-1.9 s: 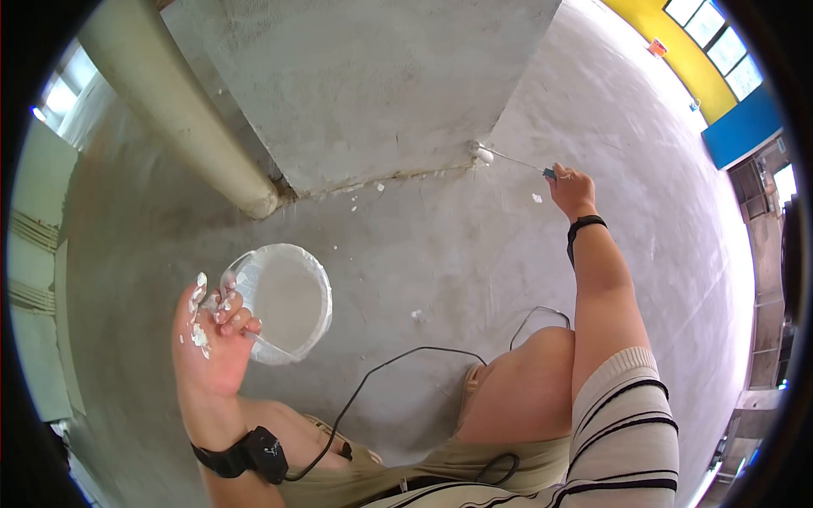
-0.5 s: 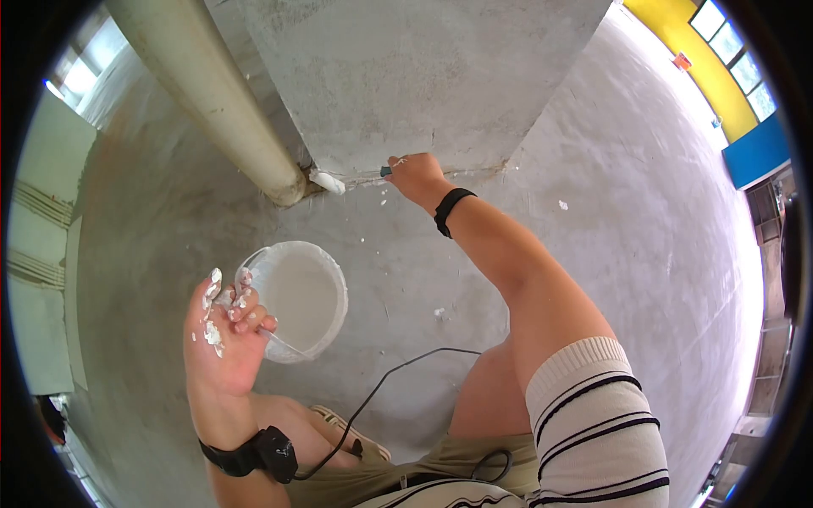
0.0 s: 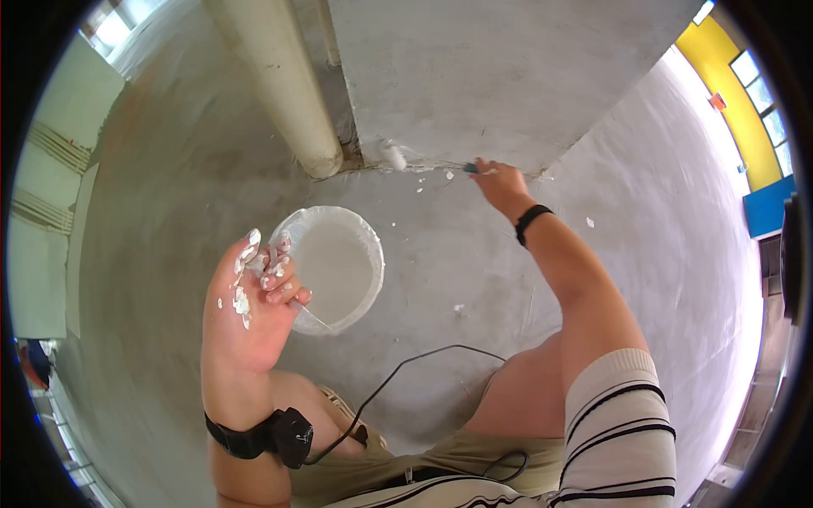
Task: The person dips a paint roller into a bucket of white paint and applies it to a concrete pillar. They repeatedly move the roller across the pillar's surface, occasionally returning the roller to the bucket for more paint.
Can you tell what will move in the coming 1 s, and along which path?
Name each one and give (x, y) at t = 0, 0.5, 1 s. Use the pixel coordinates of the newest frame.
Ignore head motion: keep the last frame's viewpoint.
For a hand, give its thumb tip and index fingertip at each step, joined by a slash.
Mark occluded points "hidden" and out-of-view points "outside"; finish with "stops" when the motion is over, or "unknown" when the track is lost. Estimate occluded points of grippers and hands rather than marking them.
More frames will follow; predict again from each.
paint roller with blue handle: (429, 164) (488, 166) (443, 170)
white paint bucket: (325, 271) (318, 270) (306, 239)
right hand: (472, 177)/(478, 163) (528, 184)/(533, 171) (492, 195)/(502, 186)

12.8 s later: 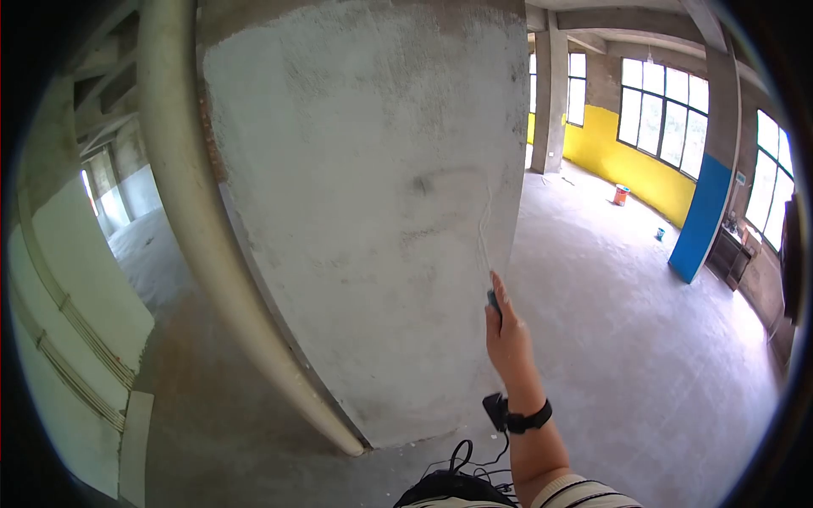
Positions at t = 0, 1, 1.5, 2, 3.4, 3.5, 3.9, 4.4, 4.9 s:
paint roller with blue handle: hidden hidden hidden (497, 321) (403, 472) stops
white paint bucket: hidden hidden hidden outside (369, 484) stops

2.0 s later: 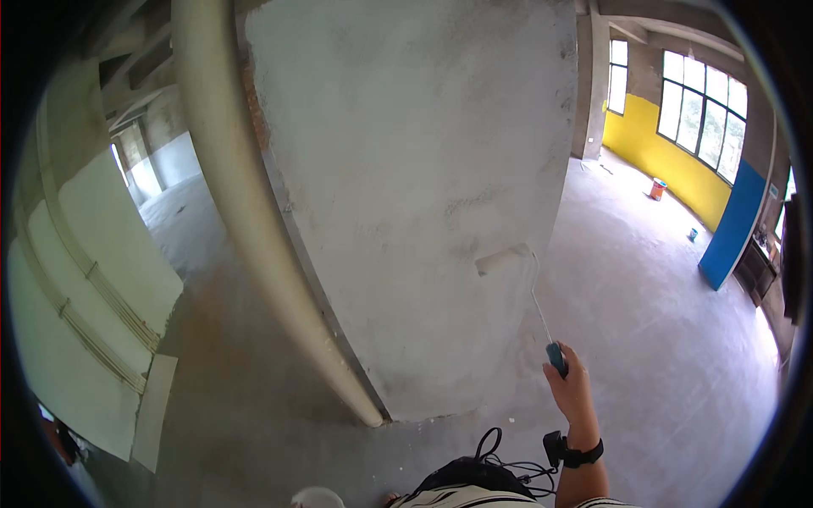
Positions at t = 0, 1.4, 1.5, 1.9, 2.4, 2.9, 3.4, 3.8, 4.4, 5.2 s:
paint roller with blue handle: (533, 295) (422, 445) (418, 445) (423, 450) (424, 448) (419, 449) (434, 456) (437, 438) (432, 431) (419, 417)
white paint bucket: (318, 500) (387, 455) (387, 455) (388, 457) (388, 455) (388, 455) (382, 454) (377, 450) (373, 452) (373, 445)
left hand: outside/(305, 503) (374, 448)/(382, 450) (373, 450)/(380, 449) (375, 448)/(382, 449) (376, 446)/(384, 448) (364, 446)/(384, 446) (355, 443)/(372, 444) (344, 436)/(364, 439) (339, 435)/(358, 437) (334, 437)/(341, 440)
right hand: (549, 368)/(558, 345) (469, 442)/(462, 430) (466, 445)/(459, 433) (466, 450)/(469, 442) (463, 451)/(469, 445) (461, 452)/(464, 442) (480, 452)/(478, 461) (491, 438)/(485, 453) (490, 435)/(483, 443) (478, 437)/(467, 435)

